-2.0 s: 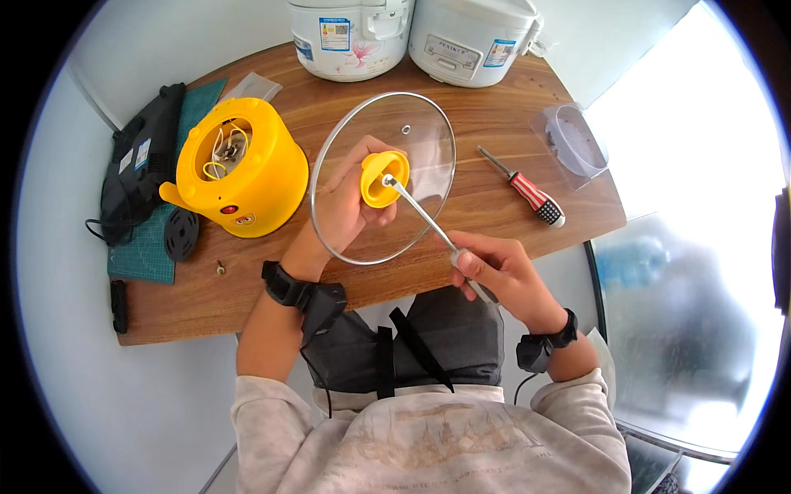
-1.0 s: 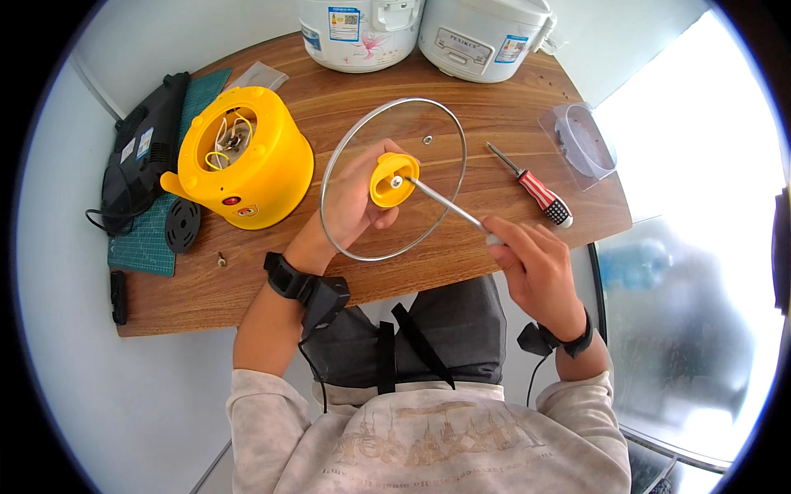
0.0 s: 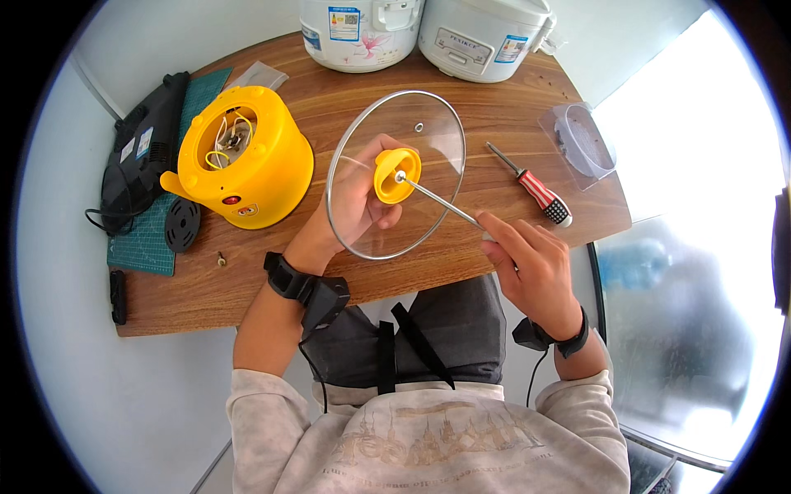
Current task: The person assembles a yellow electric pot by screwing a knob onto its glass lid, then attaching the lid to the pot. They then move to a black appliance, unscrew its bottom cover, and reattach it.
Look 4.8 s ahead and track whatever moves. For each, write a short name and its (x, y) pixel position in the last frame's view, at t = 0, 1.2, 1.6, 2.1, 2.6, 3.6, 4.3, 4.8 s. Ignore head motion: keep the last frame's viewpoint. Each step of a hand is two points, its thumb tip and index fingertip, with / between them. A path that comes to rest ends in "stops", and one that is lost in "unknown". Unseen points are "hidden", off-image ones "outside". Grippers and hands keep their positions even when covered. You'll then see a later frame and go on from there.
glass lid with yellow knob: (397, 175) (410, 176) (403, 174) (405, 179) (406, 181) (416, 198) (408, 181) (383, 161)
grey-handled screwdriver: (472, 221) (467, 234) (488, 216) (486, 213) (486, 213) (494, 210) (469, 229) (523, 179)
left hand: (382, 147)/(409, 159) (402, 173)/(408, 151) (390, 158)/(409, 153) (397, 163)/(413, 161) (398, 166)/(413, 164) (403, 173)/(426, 177) (395, 161)/(409, 162) (370, 153)/(393, 137)
right hand: (482, 246)/(482, 217) (479, 245)/(463, 242) (494, 238)/(495, 213) (499, 234)/(497, 207) (500, 233)/(498, 207) (531, 230)/(505, 201) (476, 252)/(474, 226) (519, 200)/(526, 178)

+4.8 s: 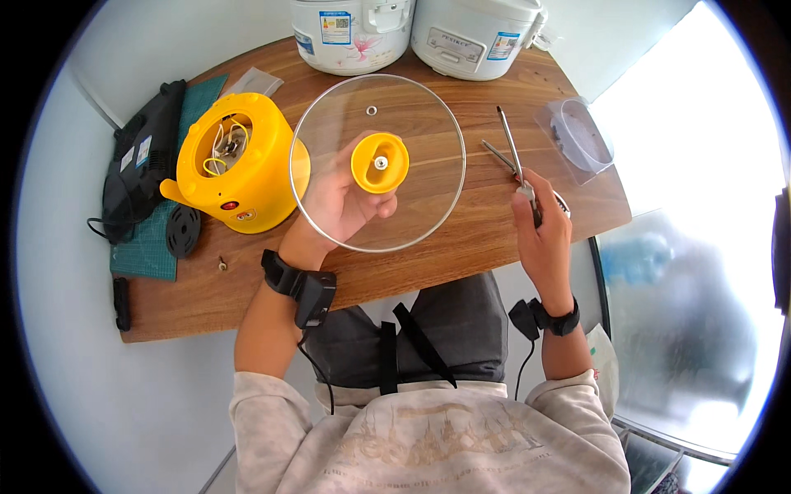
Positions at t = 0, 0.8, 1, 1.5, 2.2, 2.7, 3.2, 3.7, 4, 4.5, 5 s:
glass lid with yellow knob: (379, 163) (386, 176) (386, 177) (417, 182) (407, 114) (403, 145) (399, 165) (400, 169) (400, 171) (404, 173) (406, 183)
grey-handled screwdriver: (520, 177) (482, 185) (481, 186) (488, 185) (492, 178) stops
stars-and-stripes screwdriver: (514, 169) (514, 169) (514, 169) (514, 169) (514, 169) (514, 169) (510, 205) (482, 216) (483, 213) (483, 215) (493, 220)
left hand: (367, 155)/(389, 138) (369, 150)/(406, 154) (367, 150)/(405, 155) (392, 164)/(393, 134) (393, 105)/(394, 94) (390, 130)/(398, 125) (390, 153)/(408, 146) (379, 148)/(403, 146) (384, 153)/(405, 148) (394, 154)/(410, 153) (394, 159)/(408, 168)
right hand: (517, 198)/(523, 176) (491, 202)/(496, 184) (490, 205)/(495, 184) (495, 201)/(505, 182) (491, 199)/(501, 176) (544, 205)/(564, 181) (527, 235)/(536, 217) (504, 249)/(515, 218) (504, 248)/(517, 218) (506, 250)/(516, 219) (522, 260)/(515, 235)

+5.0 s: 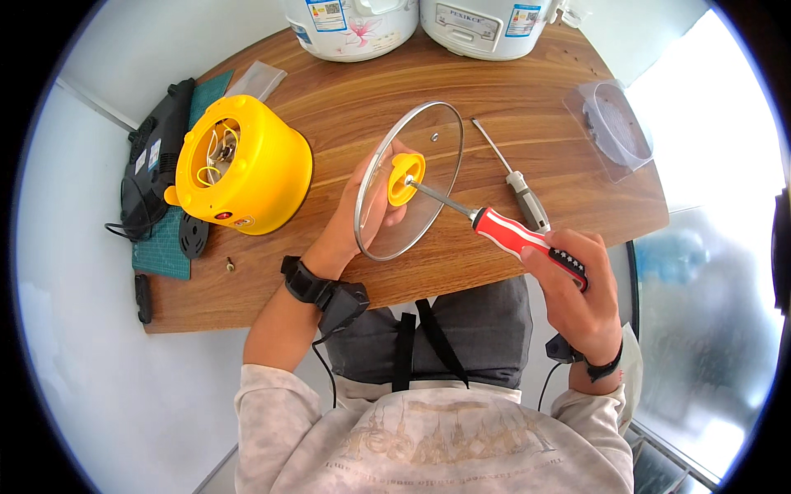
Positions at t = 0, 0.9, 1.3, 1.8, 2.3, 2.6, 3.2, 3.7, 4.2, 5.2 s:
glass lid with yellow knob: (409, 180) (412, 190) (422, 193) (433, 181) (418, 121) (414, 98) (401, 95) stops
stars-and-stripes screwdriver: (501, 228) (504, 244) (498, 242) (536, 258) (570, 183) (568, 164) stops
yellow electric pot: (242, 165) (242, 165) (242, 165) (242, 165) (242, 165) (242, 165) (242, 165) (243, 169) (338, 216) (354, 217)
left hand: (395, 154)/(411, 164) (387, 160)/(404, 166) (388, 170)/(402, 170) (401, 153)/(407, 147) (408, 104)/(409, 99) (403, 88)/(407, 78) (215, 122)/(215, 115) (221, 198)/(223, 189) (312, 269)/(312, 237) (346, 313)/(325, 239)
right hand: (536, 273)/(525, 248) (529, 274)/(532, 245) (536, 254)/(514, 246) (568, 273)/(549, 253) (572, 208)/(585, 192) (570, 188)/(585, 176) stops

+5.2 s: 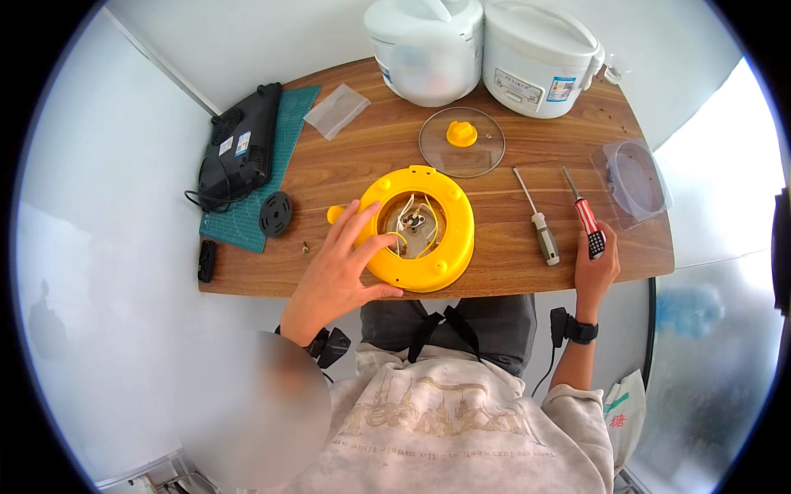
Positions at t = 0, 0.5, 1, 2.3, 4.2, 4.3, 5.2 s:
round black vented cover: (276, 214) (275, 212) (285, 209) (416, 222) stops
small metal screw: (305, 248) (305, 248) (305, 248) (305, 248) (305, 248) (305, 248) (356, 232)
left hand: (398, 296)/(394, 240) (284, 218)/(267, 200) (302, 218)/(265, 195) (427, 256)/(430, 199) (304, 249)/(297, 236) (306, 255)/(299, 241) (307, 241)/(305, 235)

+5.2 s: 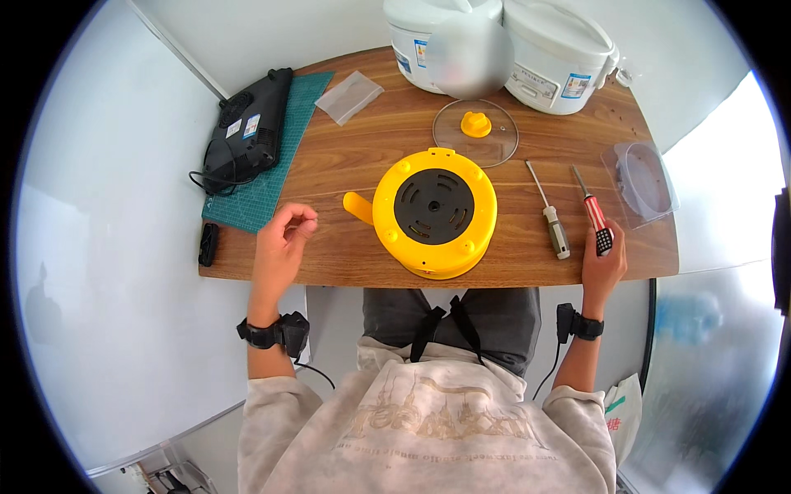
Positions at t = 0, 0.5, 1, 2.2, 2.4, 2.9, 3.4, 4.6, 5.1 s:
stars-and-stripes screwdriver: (593, 211) (594, 208) (592, 206) (593, 205) (593, 206) (593, 208) (592, 210) (576, 211) (576, 211)
small metal screw: (366, 216) (417, 202) hidden (435, 211) (435, 210) (434, 211) hidden (435, 207) (436, 207)
left hand: (315, 225)/(313, 218) (407, 203)/(410, 194) (428, 213)/(431, 204) (424, 219)/(428, 208) (424, 215)/(429, 206) (425, 214)/(430, 206) (423, 218)/(433, 205) (426, 219)/(426, 192) (428, 219)/(428, 211)
right hand: (594, 230)/(607, 221) (595, 231)/(608, 222) (596, 234)/(610, 224) (596, 232)/(609, 224) (595, 232)/(609, 223) (594, 231)/(606, 221) (591, 232)/(603, 219) (548, 254)/(564, 231) (579, 230)/(587, 207)

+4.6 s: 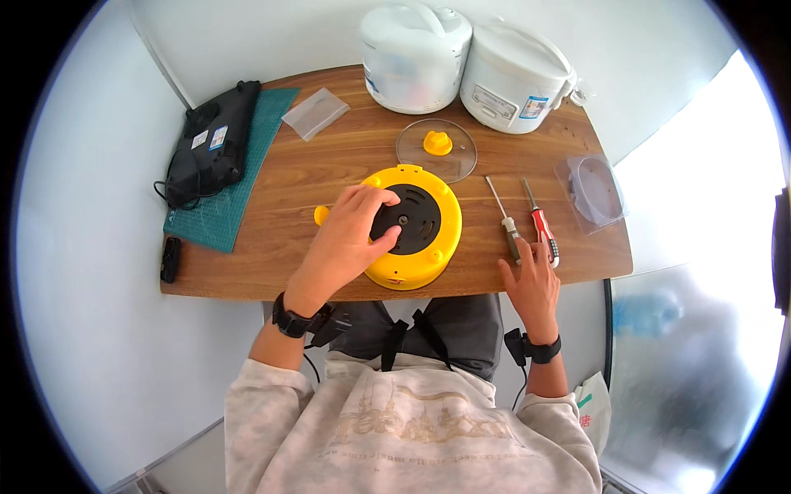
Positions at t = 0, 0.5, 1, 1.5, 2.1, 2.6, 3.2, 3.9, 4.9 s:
grey-handled screwdriver: (507, 221) (518, 212) (481, 179) (447, 181) (419, 186) (424, 180) (419, 183) (411, 172) (404, 164)
small metal screw: (403, 220) (403, 221) (405, 221) (405, 219) (395, 222) (396, 222) (382, 225) stops
left hand: (394, 231)/(395, 206) (396, 232)/(396, 224) (395, 234)/(401, 225) stops
right hand: (508, 263)/(522, 240) (537, 238)/(544, 217) (539, 163)/(530, 145) (479, 151)/(478, 140) (433, 163)/(432, 143) (445, 155)/(445, 140) (436, 160)/(434, 140) (414, 148)/(413, 118) (418, 129)/(380, 95)

